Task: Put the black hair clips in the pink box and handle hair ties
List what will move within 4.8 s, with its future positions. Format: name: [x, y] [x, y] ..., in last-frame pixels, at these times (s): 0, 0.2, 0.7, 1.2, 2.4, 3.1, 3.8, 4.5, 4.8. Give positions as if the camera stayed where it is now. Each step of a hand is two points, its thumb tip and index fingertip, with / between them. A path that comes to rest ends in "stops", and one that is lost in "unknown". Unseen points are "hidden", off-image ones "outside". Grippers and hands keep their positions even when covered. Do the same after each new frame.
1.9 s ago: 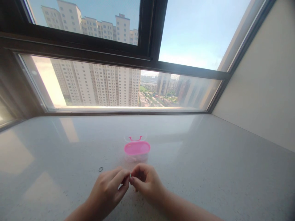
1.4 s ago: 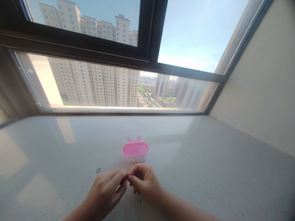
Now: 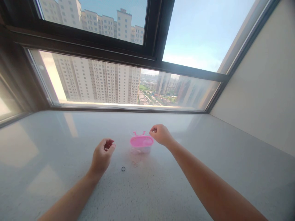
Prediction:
black hair tie: [124, 169] [124, 169] [123, 171] [128, 175] [139, 165] [140, 163] [138, 163] stops
left hand: [115, 143]/[114, 143] [114, 143]/[115, 144] [114, 156]/[115, 156] [106, 161]/[107, 164] [116, 150]/[117, 151] [119, 154]/[121, 155] [125, 155]/[126, 157] [133, 161]/[133, 162] [131, 162]/[134, 161]
right hand: [152, 133]/[151, 134] [146, 143]/[145, 144] [127, 174]/[126, 174] [133, 173]/[132, 173] [142, 166]/[141, 168] [144, 164]/[142, 165] [139, 164]/[139, 165] [138, 166]/[138, 164] [136, 169]/[137, 166]

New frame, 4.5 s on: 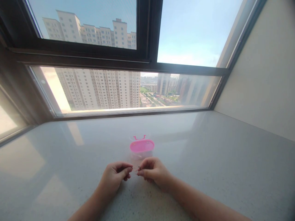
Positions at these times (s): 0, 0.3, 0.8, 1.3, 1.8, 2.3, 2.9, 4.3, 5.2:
dark reddish hair tie: hidden hidden hidden hidden hidden [131, 165] [132, 169] [133, 170] [133, 171]
left hand: [133, 168]/[134, 169] [132, 169]/[135, 168] [135, 172]/[138, 174] [136, 172]/[136, 176] [137, 174]/[136, 177] [131, 165]/[129, 168] [133, 166]/[131, 172] [135, 171]/[134, 172] [134, 170]/[133, 173]
right hand: [138, 173]/[139, 171] [136, 177]/[138, 174] [137, 175]/[138, 175] [137, 174]/[137, 173] [139, 178]/[137, 181] [140, 174]/[139, 177] [139, 175]/[139, 178] stops

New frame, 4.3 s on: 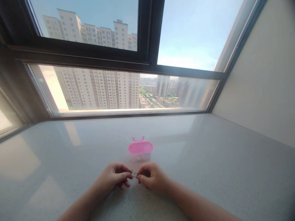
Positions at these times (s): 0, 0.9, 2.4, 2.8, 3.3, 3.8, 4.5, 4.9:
right hand: [137, 178]/[136, 182] [138, 179]/[137, 183] [138, 177]/[139, 180] [140, 177]/[141, 179] [139, 178]/[141, 181] [140, 179]/[141, 181] [142, 177]/[142, 178] [142, 178]/[142, 178]

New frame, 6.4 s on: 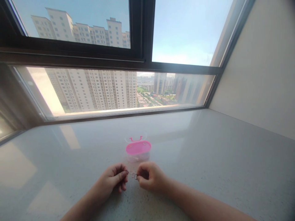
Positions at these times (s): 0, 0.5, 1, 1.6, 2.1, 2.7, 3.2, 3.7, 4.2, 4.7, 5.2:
left hand: [130, 171]/[126, 175] [131, 171]/[127, 175] [131, 172]/[127, 177] [131, 172]/[127, 176] [131, 173]/[127, 176] [131, 173]/[128, 176] [130, 174]/[128, 176] [129, 176]/[128, 176] [129, 179]/[128, 177] [129, 178]/[128, 177] [131, 176]/[128, 177]

